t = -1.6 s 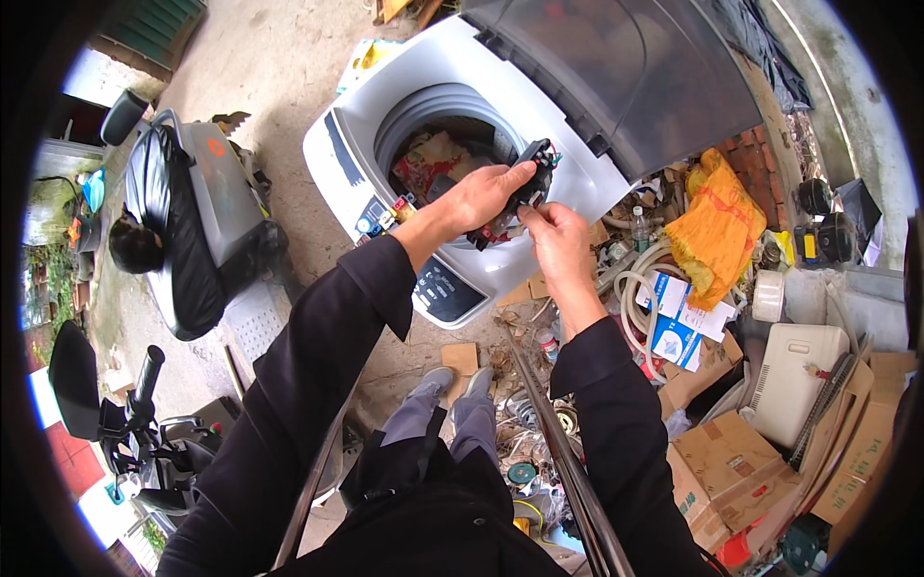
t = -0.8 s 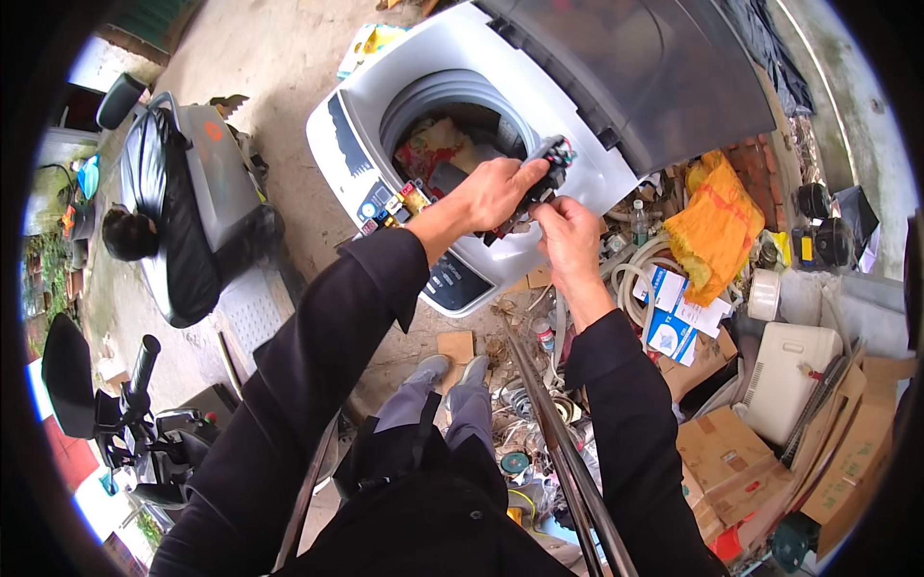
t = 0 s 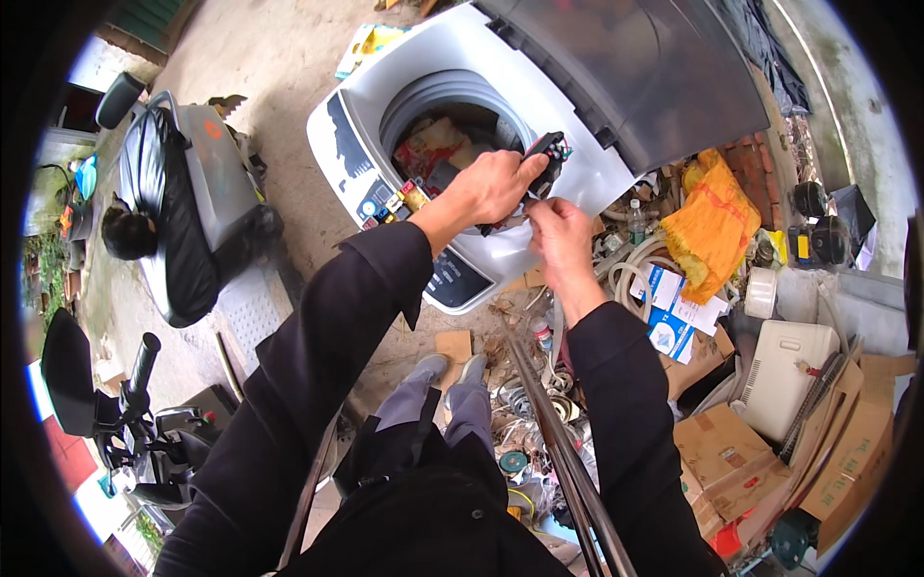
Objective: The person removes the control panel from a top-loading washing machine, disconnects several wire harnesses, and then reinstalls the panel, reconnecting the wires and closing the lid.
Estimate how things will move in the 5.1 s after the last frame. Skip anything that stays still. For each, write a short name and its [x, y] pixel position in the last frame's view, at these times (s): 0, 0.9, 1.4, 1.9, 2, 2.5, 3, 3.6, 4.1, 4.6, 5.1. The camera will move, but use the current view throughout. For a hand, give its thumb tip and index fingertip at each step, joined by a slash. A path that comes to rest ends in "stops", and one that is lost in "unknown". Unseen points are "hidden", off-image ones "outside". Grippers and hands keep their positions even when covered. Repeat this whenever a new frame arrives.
black circuit board: [531, 179] [475, 301] [463, 314] [464, 316] [465, 316] [468, 311] [472, 312] [470, 314] [474, 312] [471, 323] [464, 312]
wire harness with colored connectors: [557, 151] [519, 215] [519, 223] [527, 228] [525, 226] [522, 221] [510, 215] [514, 223] [518, 222] [518, 225] [510, 220]
left hand: [549, 159]/[515, 185] [475, 269]/[499, 289] [471, 295]/[484, 297] [474, 298]/[488, 297] [475, 302]/[489, 292] [483, 298]/[496, 277] [493, 282]/[504, 282] [497, 272]/[502, 265] [497, 266]/[500, 264] [499, 273]/[500, 276] [493, 271]/[495, 275]
right hand: [528, 204]/[535, 219] [543, 216]/[545, 230] [517, 279]/[509, 265] [513, 292]/[516, 281] [511, 292]/[516, 281] [513, 282]/[515, 274] [519, 279]/[518, 272] [512, 281]/[520, 279] [518, 277]/[524, 276] [521, 287]/[524, 286] [514, 281]/[515, 280]

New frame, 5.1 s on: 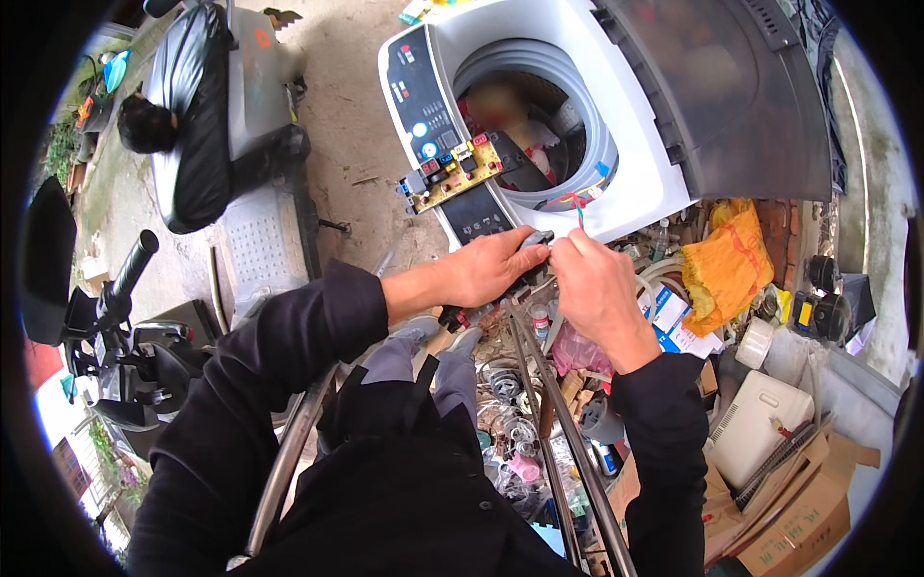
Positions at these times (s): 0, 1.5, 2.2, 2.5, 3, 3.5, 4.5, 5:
black circuit board: [502, 283] [474, 292] [486, 295] [491, 292] [491, 295] [473, 271] [320, 221] [328, 174]
wire harness with colored connectors: [579, 205] [548, 204] [551, 210] [557, 209] [556, 213] [564, 212] [580, 215] [571, 204]
left hand: [547, 249]/[540, 254] [519, 303]/[521, 283] [534, 300]/[537, 277] [537, 295]/[541, 270] [537, 300]/[539, 278] [515, 265]/[525, 231] [330, 212]/[328, 207] [342, 174]/[336, 161]
right hand: [565, 265]/[568, 264] [536, 274]/[550, 274] [553, 277]/[566, 277] [557, 273]/[569, 270] [559, 279]/[568, 277] [565, 246]/[582, 250] [582, 250]/[590, 259] [569, 241]/[578, 253]

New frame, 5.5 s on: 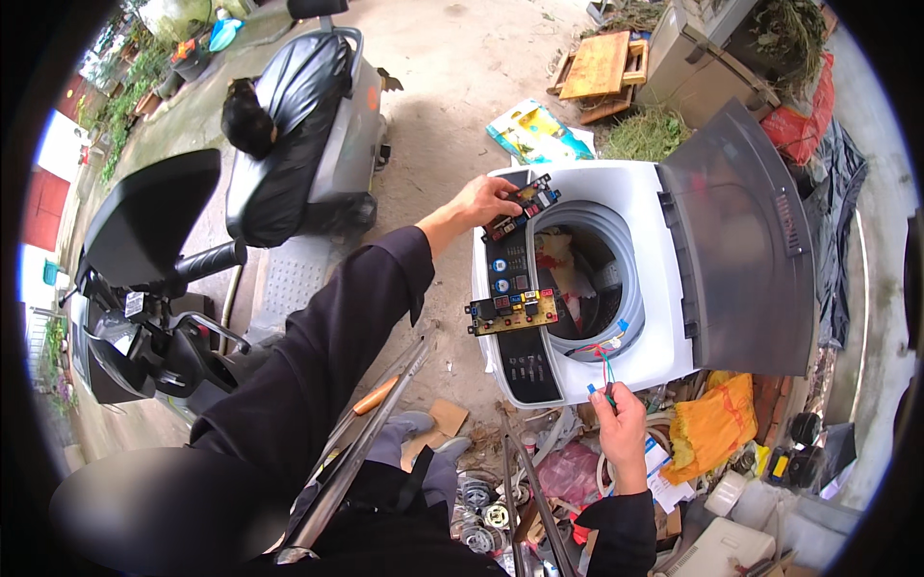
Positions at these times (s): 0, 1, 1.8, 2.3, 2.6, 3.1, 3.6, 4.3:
yellow circuit board: [514, 312] [519, 312] [567, 299] [578, 306] [581, 312] [566, 320] [559, 306] [553, 315]
left hand: [513, 213]/[509, 193] [521, 313]/[506, 263] [563, 290]/[575, 287] [573, 310]/[588, 300] [572, 322]/[589, 315] [568, 338]/[582, 323] [554, 320]/[574, 319] [552, 338]/[570, 320]
right hand: [596, 393]/[600, 401] [592, 398]/[596, 405] [598, 377]/[593, 382] [606, 381]/[600, 384] [603, 376]/[596, 384] [597, 377]/[594, 385] [590, 365]/[585, 373] [584, 370]/[586, 380]

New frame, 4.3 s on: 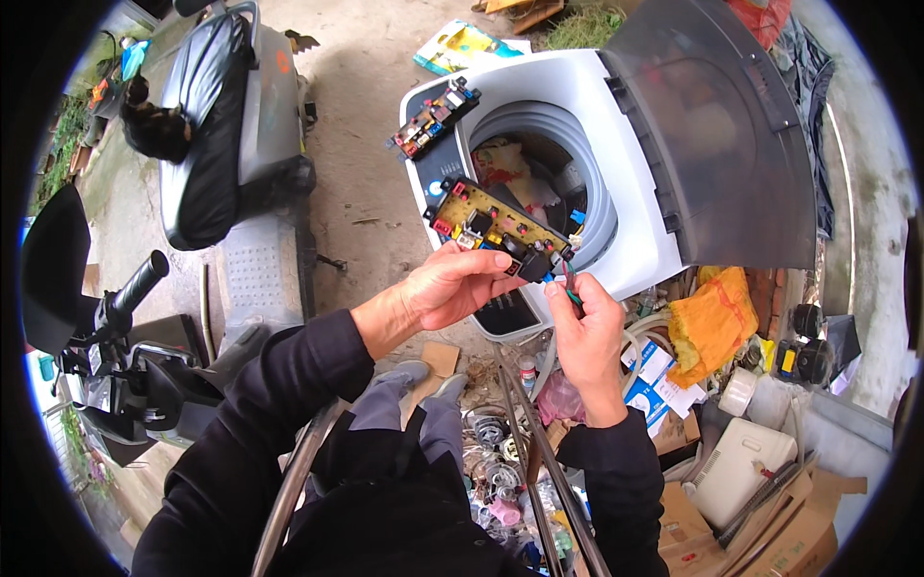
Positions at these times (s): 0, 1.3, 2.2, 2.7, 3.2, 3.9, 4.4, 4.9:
yellow circuit board: [500, 231] [498, 254] [496, 257] [492, 253] [487, 255] [484, 258] [492, 253] [494, 232]
wire harness with colored connectors: [569, 271] [572, 284] [567, 271] [560, 268] [556, 259] [549, 265] [553, 279] [540, 267]
left hand: [506, 257]/[525, 233] [506, 283]/[522, 256] [509, 288]/[521, 255] [508, 286]/[520, 253] [505, 291]/[518, 253] [492, 291]/[510, 256] [499, 279]/[513, 237] [502, 217]/[517, 210]
right hand: [553, 287]/[559, 298] [558, 288]/[566, 294] [564, 286]/[571, 281] [560, 279]/[560, 279] [551, 277]/[563, 262] [558, 283]/[561, 260] [555, 249]/[559, 227] [567, 255]/[565, 240]

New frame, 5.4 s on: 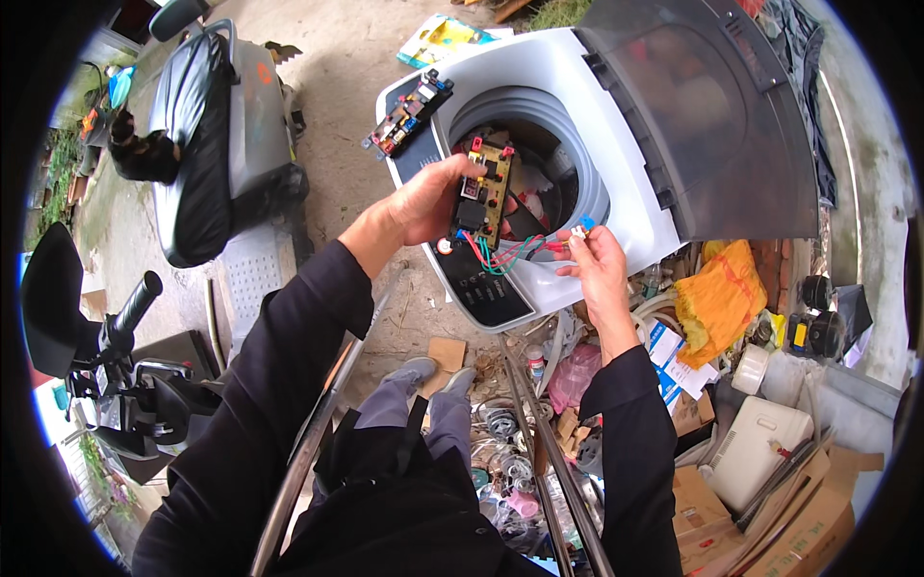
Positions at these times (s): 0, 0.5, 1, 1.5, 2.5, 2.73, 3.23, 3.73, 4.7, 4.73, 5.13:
yellow circuit board: [482, 192] [490, 212] [505, 218] [526, 216] [529, 215] [523, 216] [505, 205] [496, 196] [546, 180] [546, 180] [528, 191]
wire harness with colored connectors: [531, 245] [523, 243] [524, 241] [527, 243] [535, 240] [532, 238] [520, 231] [535, 230] [534, 190] [534, 189] [566, 191]
left hand: [488, 166]/[511, 175] [498, 227]/[509, 192] [505, 229]/[520, 201] [522, 239]/[543, 200] [519, 235]/[524, 216] [511, 234]/[519, 213] [501, 217]/[509, 190] [484, 191]/[491, 170] [543, 206]/[561, 178] [540, 204]/[560, 175] [557, 204]/[526, 176]
right hand: [572, 237]/[572, 231] [559, 250]/[561, 232] [554, 244]/[557, 230] [563, 240]/[563, 228] [572, 236]/[572, 229] [571, 236]/[570, 228] [538, 244]/[547, 222] [553, 230]/[550, 220] [540, 215]/[538, 213] stops

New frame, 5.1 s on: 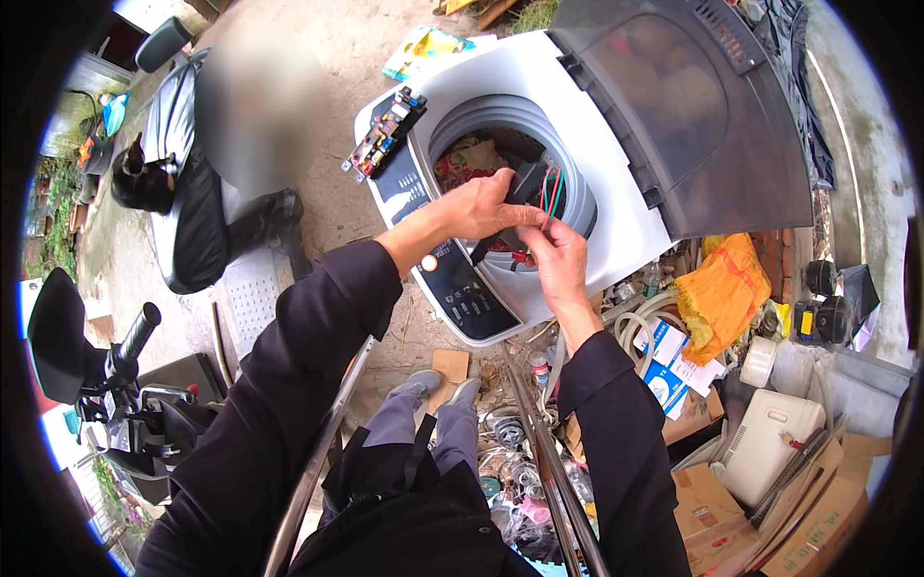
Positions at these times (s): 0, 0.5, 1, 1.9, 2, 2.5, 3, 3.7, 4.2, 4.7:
yellow circuit board: [513, 202] [457, 189] [445, 195] [496, 211] stops
wire harness with colored connectors: [550, 199] [528, 194] [511, 205] [535, 191] [537, 190] [537, 186] [542, 186] [533, 195] [535, 193] [542, 194]
left hand: [542, 213]/[511, 187] [463, 162]/[496, 178] [448, 170]/[478, 180] [496, 185]/[523, 204] [495, 185]/[523, 202] [502, 226]/[516, 210] [497, 218]/[512, 204] [494, 213]/[515, 195] stops
right hand: [529, 222]/[529, 227] [544, 216]/[541, 212] [545, 226]/[543, 223] [526, 221]/[528, 224] [526, 220]/[528, 224] [518, 222]/[519, 226] [512, 219]/[517, 226] [530, 240]/[526, 242] [517, 241]/[514, 243] [517, 243]/[521, 244]

